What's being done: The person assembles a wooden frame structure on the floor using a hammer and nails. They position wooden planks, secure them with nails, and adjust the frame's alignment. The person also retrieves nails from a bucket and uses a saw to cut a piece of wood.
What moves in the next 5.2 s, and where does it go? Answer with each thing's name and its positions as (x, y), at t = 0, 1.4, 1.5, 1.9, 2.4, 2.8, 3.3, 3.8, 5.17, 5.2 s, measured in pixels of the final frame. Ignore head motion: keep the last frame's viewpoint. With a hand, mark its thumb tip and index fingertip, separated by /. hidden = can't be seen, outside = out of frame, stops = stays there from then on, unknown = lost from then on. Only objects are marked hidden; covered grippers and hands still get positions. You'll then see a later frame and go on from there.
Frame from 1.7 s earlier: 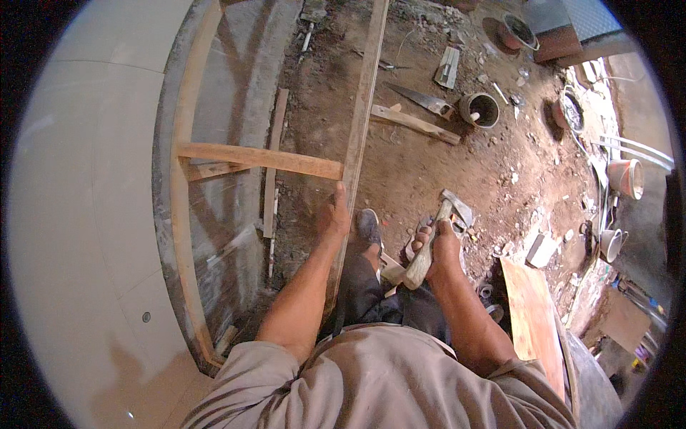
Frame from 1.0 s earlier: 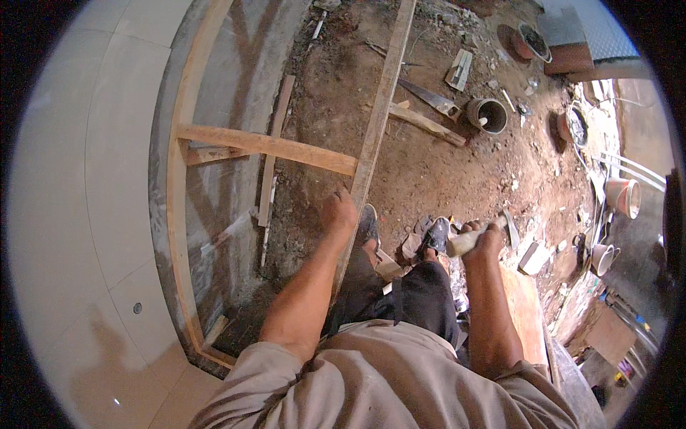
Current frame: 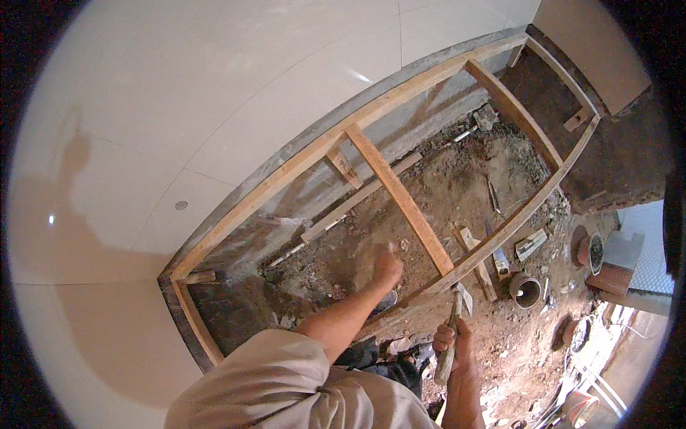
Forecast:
hatchet with wooden handle: (454, 317) (456, 336) (458, 338) (479, 301) (488, 278) (492, 277) (477, 287) (472, 288) (465, 298) (464, 296)
left hand: (393, 253)/(391, 245) (441, 212)/(437, 213) (412, 215)/(406, 217) (426, 249)/(416, 261) (426, 256)/(430, 262) (431, 252)/(433, 255) (426, 254)/(430, 260) (422, 250)/(425, 255) (435, 270)/(428, 271) (434, 268)/(427, 270)
right hand: (461, 316)/(451, 324) (451, 341)/(443, 344) (455, 342)/(447, 343) (477, 307)/(482, 288) (478, 273)/(479, 252) (479, 269)/(476, 251) (471, 274)/(470, 253) (469, 279)/(467, 261) (462, 303)/(456, 304) (462, 300)/(457, 301)

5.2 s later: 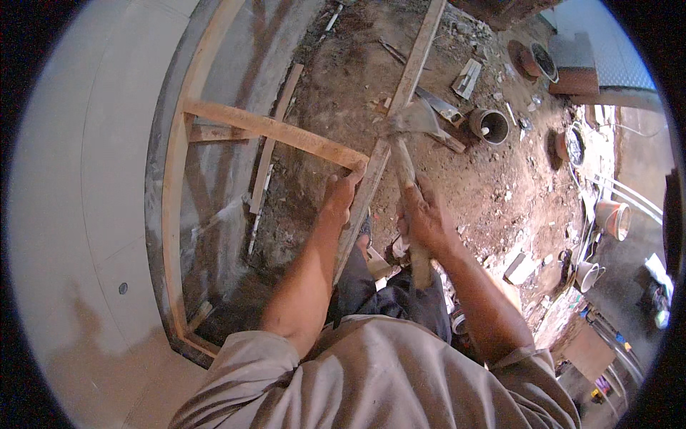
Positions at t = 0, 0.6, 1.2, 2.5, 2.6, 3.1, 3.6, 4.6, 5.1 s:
hatchet with wooden handle: (407, 180) (409, 158) (397, 163) (391, 225) (390, 226) (418, 228) (418, 226) (417, 216) (396, 217)
metal nail: hidden hidden hidden hidden hidden hidden (411, 176) (391, 171) (387, 175)
left hand: (363, 167)/(362, 171) (357, 164)/(364, 167) (356, 166)/(359, 168) (363, 170)/(363, 172) (366, 174)/(365, 173) (316, 187)/(314, 174) (394, 173)/(396, 167) (372, 170)/(373, 164) (377, 103)/(362, 80)
right hand: (406, 187)/(404, 190) (383, 147)/(372, 123) (382, 163)/(379, 156) (386, 222)/(378, 229) (386, 222)/(378, 230) (416, 226)/(409, 228) (413, 230)/(406, 230) (405, 234)/(398, 231) (399, 236)/(388, 228)

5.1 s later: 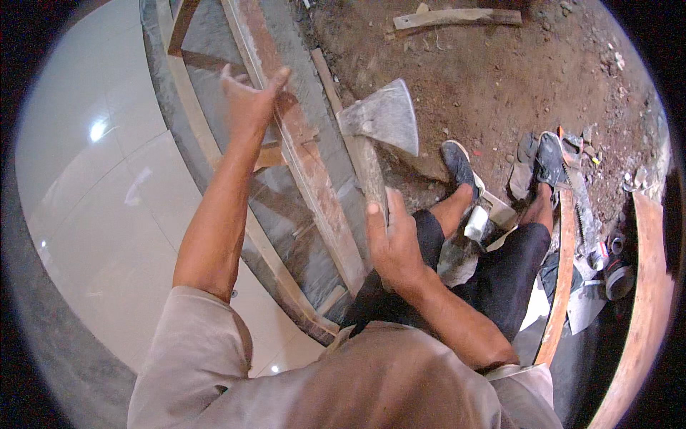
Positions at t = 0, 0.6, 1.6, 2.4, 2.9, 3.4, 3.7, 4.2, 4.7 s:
hatchet with wooden handle: (371, 177) (369, 181) (528, 184) (534, 156) (414, 148) (510, 145) (362, 165) (365, 162) (285, 217)
left hand: (273, 74)/(247, 72) (311, 148)/(316, 140) (288, 72)/(273, 64) (286, 76)/(276, 68) (283, 117)/(293, 119) (281, 109)/(303, 119) (290, 117)/(291, 121) (292, 106)/(288, 120) (279, 123)/(294, 124)
right hand: (371, 206)/(377, 193) (373, 214)/(380, 208) (462, 198)/(437, 189) (520, 173)/(489, 145) (406, 198)/(405, 194) (507, 155)/(474, 133) (363, 198)/(370, 194) (357, 197)/(367, 191) (320, 255)/(317, 215)

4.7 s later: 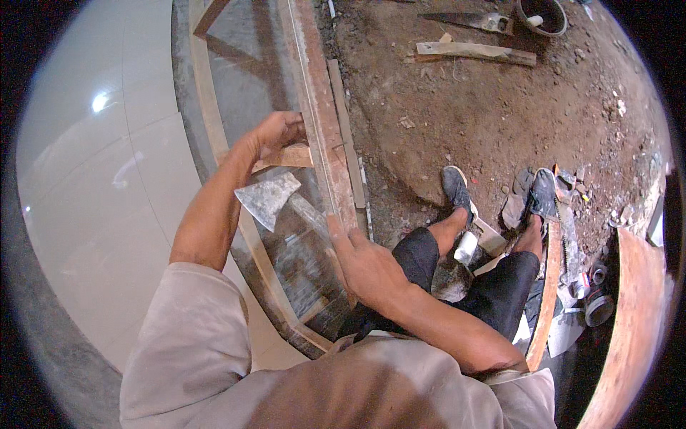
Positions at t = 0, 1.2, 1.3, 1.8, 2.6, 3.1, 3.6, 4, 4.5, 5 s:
hatchet with wooden handle: (307, 214) (535, 169) (571, 232) (456, 168) (312, 207) (399, 183) (560, 201) (470, 164) (352, 191) (359, 208)
left hand: (307, 122)/(319, 126) (324, 122)/(317, 138) (325, 118)/(318, 136) (308, 96)/(328, 120) (313, 99)/(332, 114) (323, 124)/(315, 135) (316, 121)/(313, 141) (315, 119)/(321, 133) (288, 131)/(307, 128) (287, 152)/(292, 143)
right hand: (337, 256)/(339, 216) (510, 192)/(487, 176) (583, 224)/(559, 185) (423, 205)/(425, 208) (333, 243)/(340, 216) (388, 219)/(391, 212) (592, 207)/(574, 173) (435, 196)/(439, 198) (357, 227)/(363, 220) (349, 240)/(352, 235)

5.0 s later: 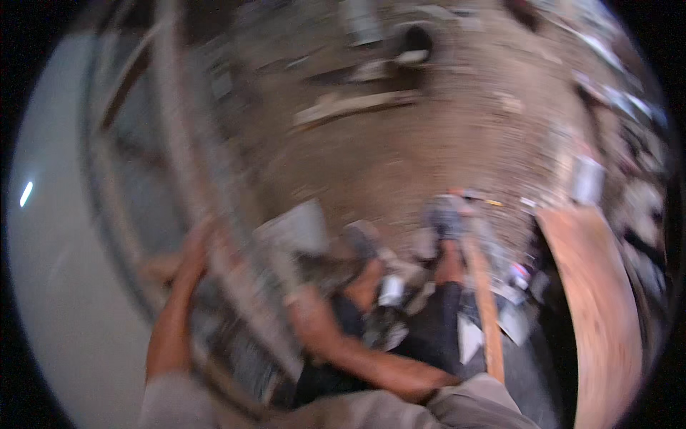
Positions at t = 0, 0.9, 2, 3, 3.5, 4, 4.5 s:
hatchet with wooden handle: (292, 273) (269, 288) (407, 231) (434, 298) (344, 282) (269, 292) (497, 284)
left hand: (212, 232)/(215, 222) (221, 214)/(229, 229) (210, 210)/(221, 227) (214, 229)/(227, 242) (209, 215)/(222, 227) (210, 215)/(221, 229) (228, 237)/(224, 242)
right hand: (290, 305)/(291, 300) (281, 316)/(287, 312) (351, 274)/(344, 260) (392, 294)/(373, 270) (303, 297)/(299, 284) (278, 313)/(282, 302) (486, 299)/(491, 301)

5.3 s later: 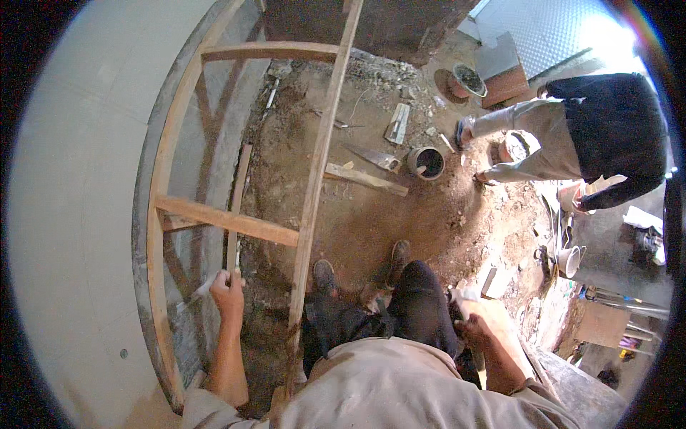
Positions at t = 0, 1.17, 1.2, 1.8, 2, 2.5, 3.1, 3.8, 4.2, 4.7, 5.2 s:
hatchet with wooden handle: (465, 320) (419, 255) (419, 253) (426, 245) (432, 239) (473, 186) (457, 204) (487, 163) (489, 176) (492, 192) (453, 189)
left hand: (234, 267)/(236, 281) (412, 169)/(410, 168) (413, 169)/(411, 169) (415, 165)/(412, 167) (418, 165)/(409, 162) (390, 216)/(387, 212) (388, 228)/(391, 226) (360, 233)/(360, 231) (342, 232)/(342, 232) (281, 225)/(284, 228) (173, 224)/(176, 237)
right hand: (457, 323)/(461, 324) (414, 255)/(414, 258) (415, 253)/(415, 256) (421, 245)/(420, 248) (427, 235)/(426, 240) (466, 188)/(466, 189) (444, 202)/(445, 203) (475, 185)/(478, 192) (482, 198)/(485, 205) (491, 194)/(494, 201) (444, 196)/(453, 201)

